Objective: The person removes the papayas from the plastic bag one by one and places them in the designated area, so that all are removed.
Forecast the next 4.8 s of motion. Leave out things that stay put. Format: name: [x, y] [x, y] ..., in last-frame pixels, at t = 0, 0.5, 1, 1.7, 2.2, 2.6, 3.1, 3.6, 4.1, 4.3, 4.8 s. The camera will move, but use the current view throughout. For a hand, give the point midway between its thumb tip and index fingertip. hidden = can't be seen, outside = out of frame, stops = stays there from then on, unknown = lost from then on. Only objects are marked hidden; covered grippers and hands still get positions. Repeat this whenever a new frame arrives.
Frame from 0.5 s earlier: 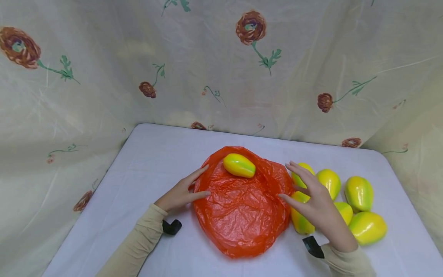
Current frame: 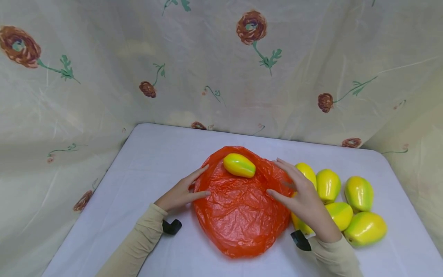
yellow-green papaya: [239, 165] [239, 165] [239, 165] [239, 165] [238, 166] [236, 168] [236, 169] [236, 169] [239, 172] [240, 173] [245, 176]
right hand: [271, 174] [264, 169] [249, 165] [243, 162] [240, 166] [240, 170] [239, 170] [239, 170] [242, 174] [243, 175] [249, 179]

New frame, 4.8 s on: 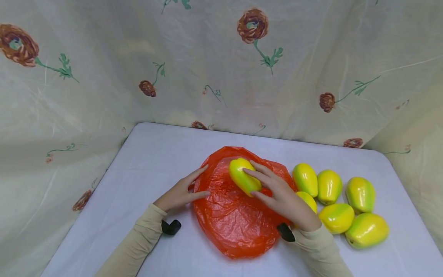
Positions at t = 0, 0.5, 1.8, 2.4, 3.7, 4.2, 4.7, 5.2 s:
yellow-green papaya: [245, 177] [256, 181] [287, 210] [299, 225] [308, 244] [307, 242] [309, 245] [309, 245]
yellow-green papaya: [367, 231] [367, 231] [367, 231] [367, 231] [372, 233] [387, 246] [381, 240] [381, 240]
yellow-green papaya: [336, 218] [336, 218] [336, 218] [336, 218] [341, 220] [344, 223] stops
right hand: [250, 179] [261, 185] [292, 209] [304, 224] [312, 239] [311, 236] [312, 235] [311, 226]

